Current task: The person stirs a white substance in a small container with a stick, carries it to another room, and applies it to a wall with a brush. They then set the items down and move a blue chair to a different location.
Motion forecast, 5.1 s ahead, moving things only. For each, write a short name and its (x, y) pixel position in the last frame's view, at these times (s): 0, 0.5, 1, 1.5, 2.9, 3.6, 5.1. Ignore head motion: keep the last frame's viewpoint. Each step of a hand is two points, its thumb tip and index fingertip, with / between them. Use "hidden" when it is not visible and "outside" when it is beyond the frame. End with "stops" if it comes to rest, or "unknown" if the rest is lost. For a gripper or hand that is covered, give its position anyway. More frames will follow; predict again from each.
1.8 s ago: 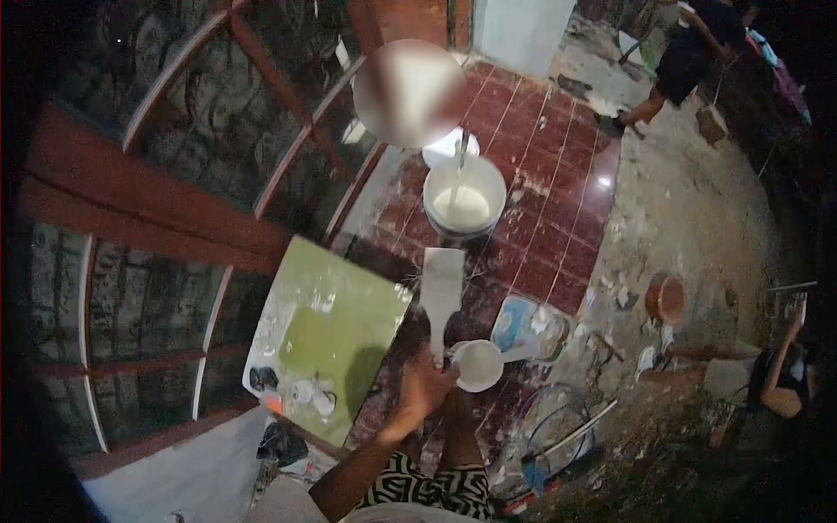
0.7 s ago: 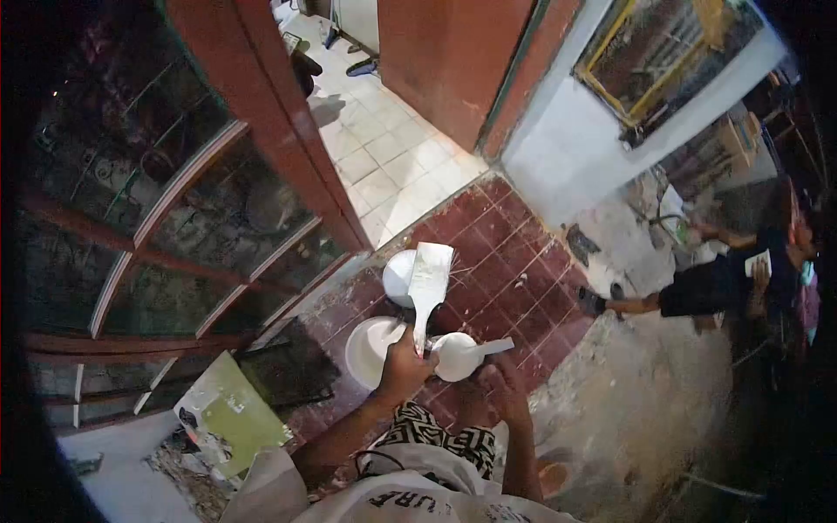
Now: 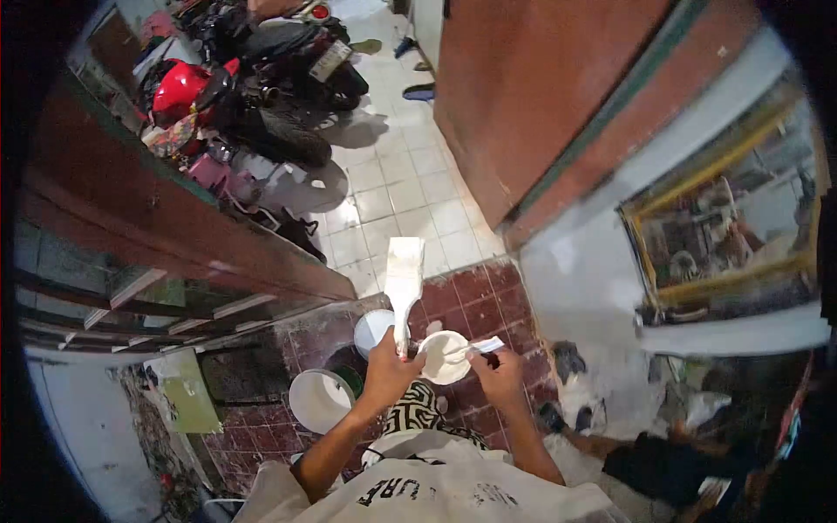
white paintbrush with red-tipped handle: (403, 290) (395, 114) (369, 34) outside outside outside outside
small white plastic cup: (445, 357) (441, 157) (414, 50) outside outside outside outside
flat white stirring stick: (476, 349) (470, 155) (430, 39) outside outside outside outside
left hand: (423, 357)/(404, 340) (426, 154)/(407, 149) (398, 51)/(385, 52) outside outside outside outside
right hand: (466, 356)/(473, 349) (461, 158)/(464, 157) (424, 39)/(425, 44) outside outside outside outside

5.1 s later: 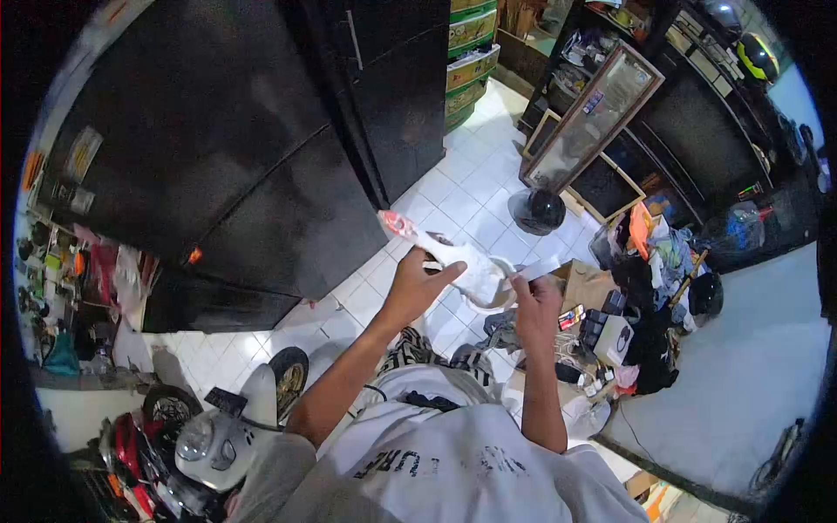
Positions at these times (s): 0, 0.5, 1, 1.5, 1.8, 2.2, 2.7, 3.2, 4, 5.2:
white paintbrush with red-tipped handle: (442, 252) (514, 94) (518, 23) outside outside outside outside outside outside outside
small white plastic cup: (488, 284) (541, 115) (539, 35) outside outside outside outside outside outside outside
flat white stirring stick: (531, 272) (565, 114) (555, 35) outside outside outside outside outside outside outside
left hand: (462, 261)/(451, 245) (527, 100)/(516, 94) (531, 27)/(525, 25) outside outside outside outside outside outside outside
right hand: (517, 273)/(516, 278) (555, 112)/(554, 122) (549, 35)/(550, 42) outside outside outside outside outside outside outside

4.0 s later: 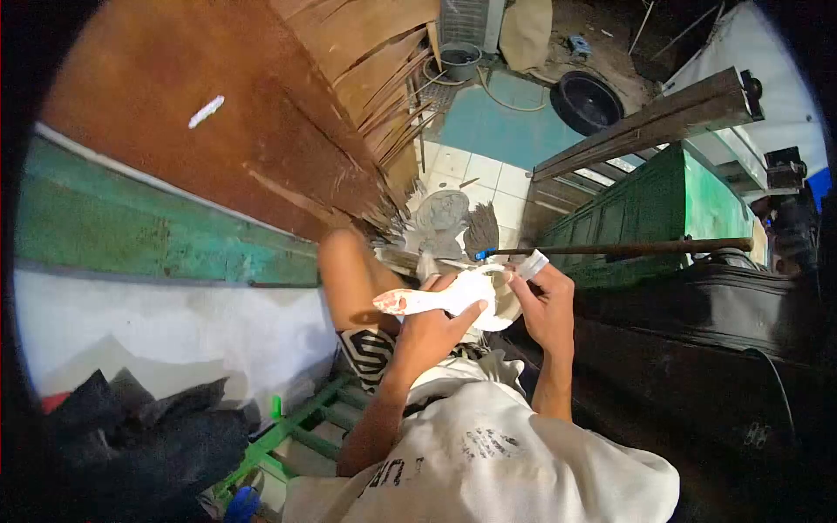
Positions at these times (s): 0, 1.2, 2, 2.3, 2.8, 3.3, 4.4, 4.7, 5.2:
white paintbrush with red-tipped handle: (438, 299) (500, 8) (548, 11) outside outside outside (657, 13) (680, 31) (716, 70)
small white plastic cup: (490, 297) (523, 21) (563, 20) outside outside outside (660, 21) (682, 37) (716, 74)
flat white stirring stick: (524, 271) (544, 24) (581, 5) outside outside outside (675, 18) (695, 32) (729, 76)
left hand: (480, 304)/(462, 282) (520, 15)/(511, 14) (560, 17)/(550, 17) outside outside outside (660, 17)/(659, 21) (682, 34)/(683, 38) (716, 71)/(717, 76)
right hand: (508, 278)/(510, 268) (540, 21)/(544, 31) (578, 4)/(578, 8) outside outside outside (674, 14)/(673, 18) (694, 29)/(693, 33) (729, 73)/(726, 76)

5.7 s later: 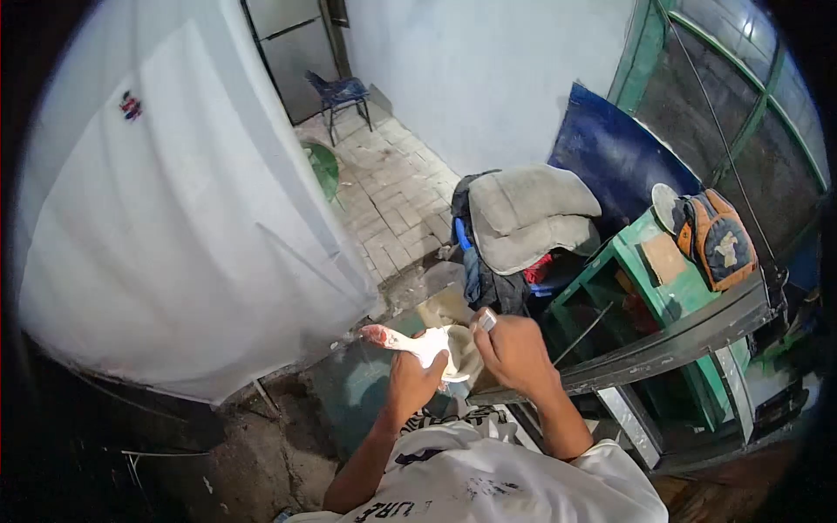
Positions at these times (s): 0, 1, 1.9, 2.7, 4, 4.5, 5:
white paintbrush with red-tipped handle: (412, 344) (389, 181) (379, 103) (351, 49) (331, 29) (324, 36) (313, 44)
small white plastic cup: (451, 356) (416, 192) (403, 106) (367, 48) (340, 29) (332, 34) (323, 42)
flat white stirring stick: (483, 324) (444, 162) (422, 83) (379, 47) (342, 30) (334, 33) (325, 40)
left hand: (444, 353)/(434, 345) (405, 187)/(405, 183) (397, 104)/(397, 107) (361, 48)/(364, 49) (336, 29)/(338, 29) (330, 33)/(330, 36) (319, 43)/(320, 43)
right hand: (476, 326)/(482, 327) (445, 154)/(447, 161) (418, 82)/(422, 83) (392, 25)/(392, 26) (332, 66)/(332, 68) (311, 79)/(310, 79) (309, 84)/(307, 83)

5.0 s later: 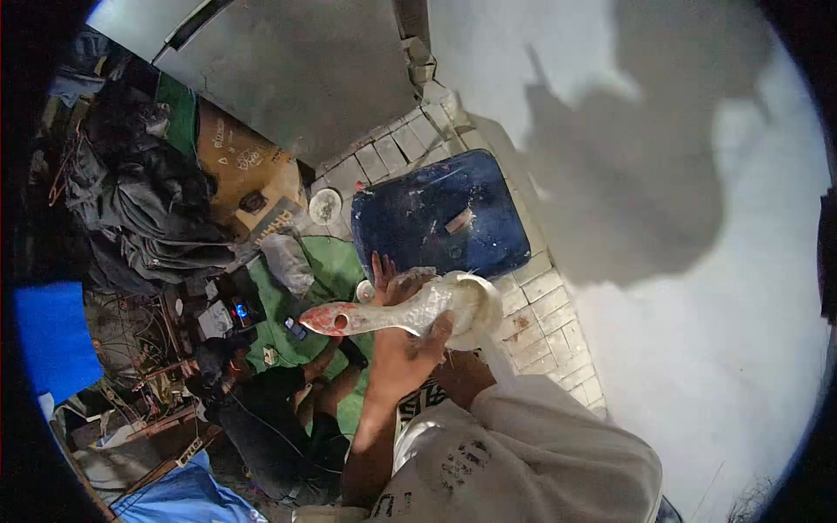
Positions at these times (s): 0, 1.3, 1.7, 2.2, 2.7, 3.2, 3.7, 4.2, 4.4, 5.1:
white paintbrush with red-tipped handle: (399, 316) (496, 289) (489, 269) (391, 280) (353, 320) (353, 341) (359, 317) (387, 289) (447, 318) (594, 351)
small white plastic cup: (466, 311) (545, 302) (532, 279) (445, 287) (407, 320) (399, 337) (408, 319) (432, 327) (482, 367) (600, 392)
flat white stirring stick: (497, 361) (554, 348) (541, 326) (455, 330) (421, 370) (417, 382) (426, 360) (436, 366) (477, 406) (606, 441)
blue plastic chair: (438, 225) (444, 239) (444, 235) (388, 244) (363, 257) (363, 269) (369, 260) (358, 258) stops
left hand: (440, 318)/(439, 292) (533, 301)/(521, 269) (523, 276)/(509, 242) (431, 285)/(417, 261) (389, 324)/(379, 289) (384, 346)/(370, 311) (392, 324)/(383, 297) (415, 316)/(415, 290) (468, 362)/(473, 332) (595, 393)/(591, 375)
right hand: (380, 301)/(372, 288) (400, 344)/(385, 321) (394, 341)/(380, 315) (352, 354)/(343, 333) (441, 321)/(450, 300) (438, 326)/(449, 305) (459, 329)/(473, 308) (447, 352)/(476, 305) (452, 403)/(507, 347) (597, 445)/(611, 443)

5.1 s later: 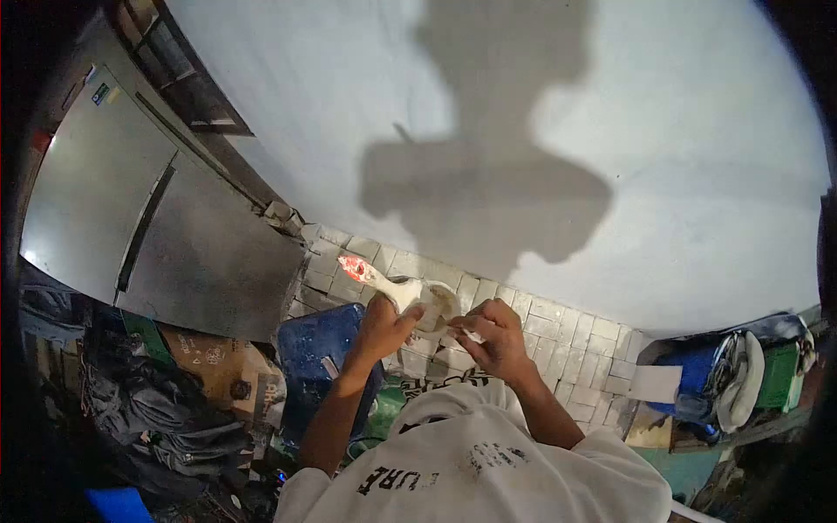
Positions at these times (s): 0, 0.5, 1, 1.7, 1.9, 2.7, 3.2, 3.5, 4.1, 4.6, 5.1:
white paintbrush with red-tipped handle: (390, 286) (445, 275) (474, 265) (496, 262) (499, 264) (541, 270) (556, 258) (507, 226) (466, 196) (468, 173) (479, 208)
small white plastic cup: (433, 306) (483, 287) (510, 280) (530, 278) (534, 280) (539, 295) (523, 274) (481, 254) (441, 238) (431, 226) (435, 228)
flat white stirring stick: (452, 327) (541, 278) (557, 276) (552, 269) (555, 266) (568, 273) (569, 248) (547, 238) (495, 216) hidden hidden
left hand: (420, 307)/(416, 302) (474, 286)/(468, 280) (503, 280)/(492, 274) (525, 278)/(515, 268) (526, 278)/(512, 264) (553, 333)/(529, 275) (539, 297)/(517, 245) (503, 280)/(476, 229) (463, 261)/(432, 211) (455, 246)/(418, 198) (464, 249)/(426, 204)
right hand: (455, 336)/(454, 324) (540, 284)/(543, 268) (555, 286)/(556, 270) (553, 309)/(580, 219) (533, 317)/(550, 234) (542, 329)/(552, 245) (551, 251)/(553, 242) (502, 235)/(505, 201) (473, 171)/(474, 182) (515, 129)/(512, 139) (503, 248)/(500, 215)

